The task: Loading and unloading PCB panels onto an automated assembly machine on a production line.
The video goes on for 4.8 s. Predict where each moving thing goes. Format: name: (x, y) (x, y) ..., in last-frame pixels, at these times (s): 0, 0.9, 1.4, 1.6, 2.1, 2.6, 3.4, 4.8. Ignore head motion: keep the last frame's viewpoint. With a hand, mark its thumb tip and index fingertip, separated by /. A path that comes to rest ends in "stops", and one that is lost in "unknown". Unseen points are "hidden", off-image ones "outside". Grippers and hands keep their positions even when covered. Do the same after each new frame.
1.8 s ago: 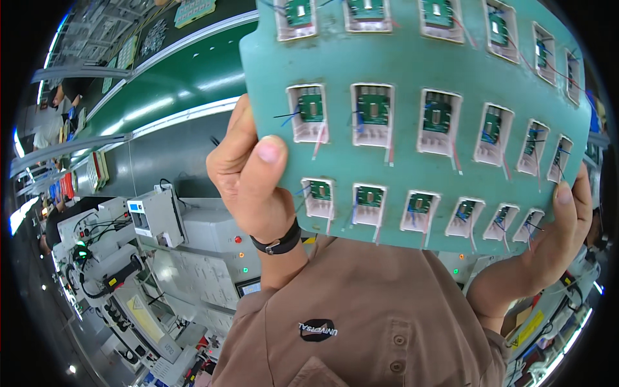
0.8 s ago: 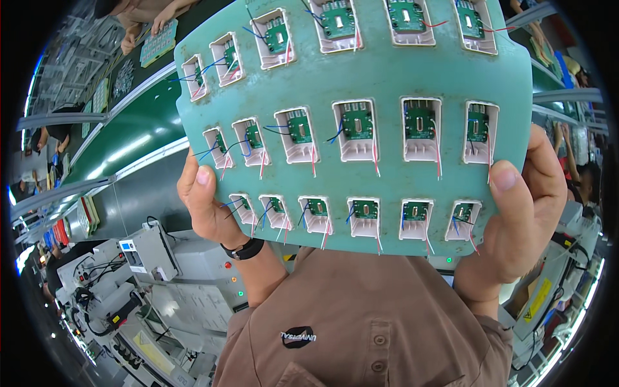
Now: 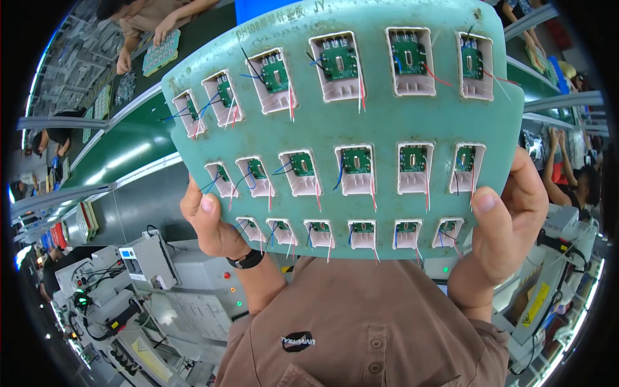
green PCB fixture tray: (329, 160) (356, 156) (375, 145) (376, 142) (378, 137) (393, 140) (415, 158) (414, 157)
left hand: (203, 200)/(214, 154) (219, 225)/(227, 186) (239, 218)/(230, 171) (240, 218)/(229, 170) (239, 216)/(221, 164) (224, 221)/(213, 164) (205, 249)/(208, 174) (244, 257)/(230, 201)
right hand: (483, 194)/(480, 148) (486, 179)/(485, 137) (499, 168)/(493, 132) (500, 165)/(493, 130) (503, 161)/(495, 126) (524, 168)/(515, 130) (556, 185)/(548, 144) (516, 182)/(515, 137)

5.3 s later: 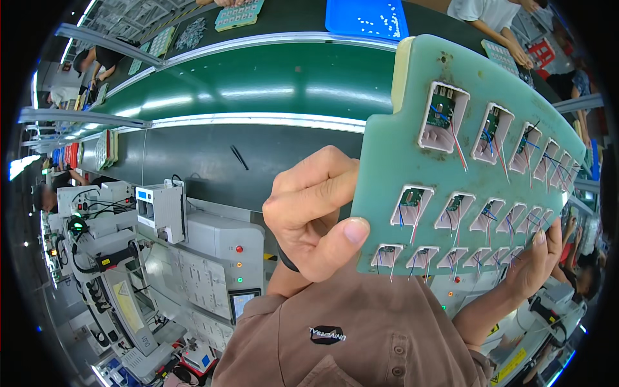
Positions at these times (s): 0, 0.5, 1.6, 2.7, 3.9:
green PCB fixture tray: (491, 189) (476, 182) (437, 179) (302, 75) (302, 75)
left hand: (363, 226)/(376, 168) (358, 203)/(366, 151) (352, 172)/(360, 161) (282, 96)/(272, 89) (337, 205)/(315, 165)
right hand: (540, 236)/(545, 203) (538, 230)/(538, 203) (475, 188)/(468, 184) (359, 102)/(361, 96) (410, 238)/(427, 220)

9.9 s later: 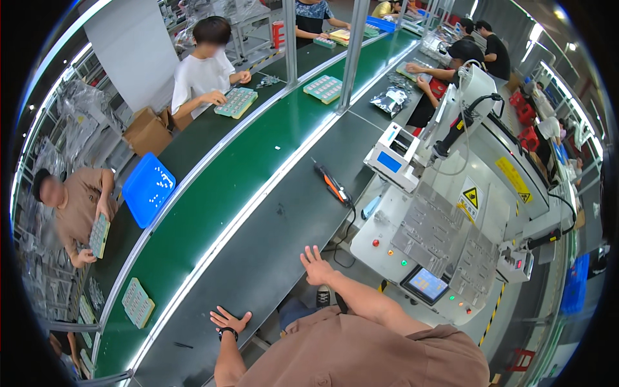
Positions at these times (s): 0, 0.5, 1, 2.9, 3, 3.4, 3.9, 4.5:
green PCB fixture tray: (99, 235) (99, 235) (99, 235) (99, 235) (99, 235) (99, 235) (214, 319) (219, 315)

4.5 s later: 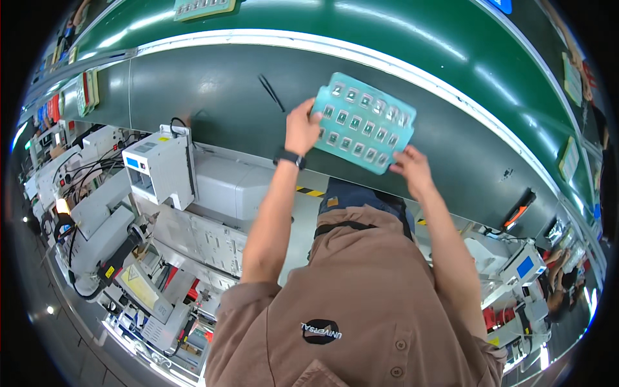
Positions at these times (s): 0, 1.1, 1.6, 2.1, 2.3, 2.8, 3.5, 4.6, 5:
green PCB fixture tray: (363, 123) (354, 117) (454, 197) (480, 297) (478, 303) (477, 300) (475, 298) (485, 301) (485, 301)
left hand: (318, 114)/(320, 101) (321, 144)/(320, 140) (408, 162)/(407, 158) (485, 269)/(486, 264) (486, 281)/(486, 276) (486, 280)/(487, 275) (487, 282)/(489, 276) (456, 202)/(489, 184) unknown
right hand: (396, 153)/(393, 149) (392, 102)/(389, 95) (454, 212)/(457, 203) (458, 300)/(460, 296) (458, 307)/(459, 303) (456, 304)/(457, 300) (457, 307)/(456, 303) (438, 270)/(446, 278) (438, 269)/(446, 278)

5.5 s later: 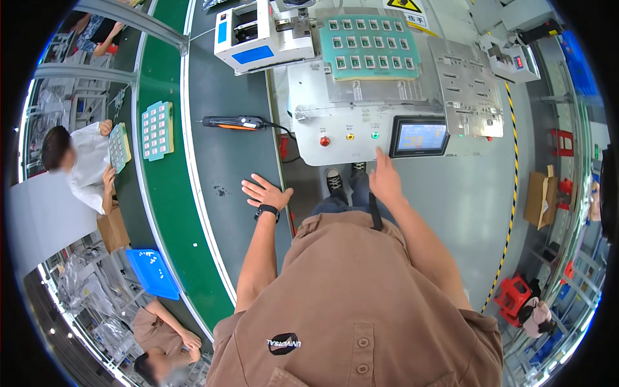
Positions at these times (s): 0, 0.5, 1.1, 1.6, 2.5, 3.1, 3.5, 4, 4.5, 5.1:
right hand: (374, 172)/(381, 149) (399, 204)/(400, 201) (392, 208)/(393, 208) (386, 201)/(388, 198) (380, 199)/(381, 198) (386, 199)/(386, 197) (387, 200)/(387, 198) (391, 199)/(392, 195) stops

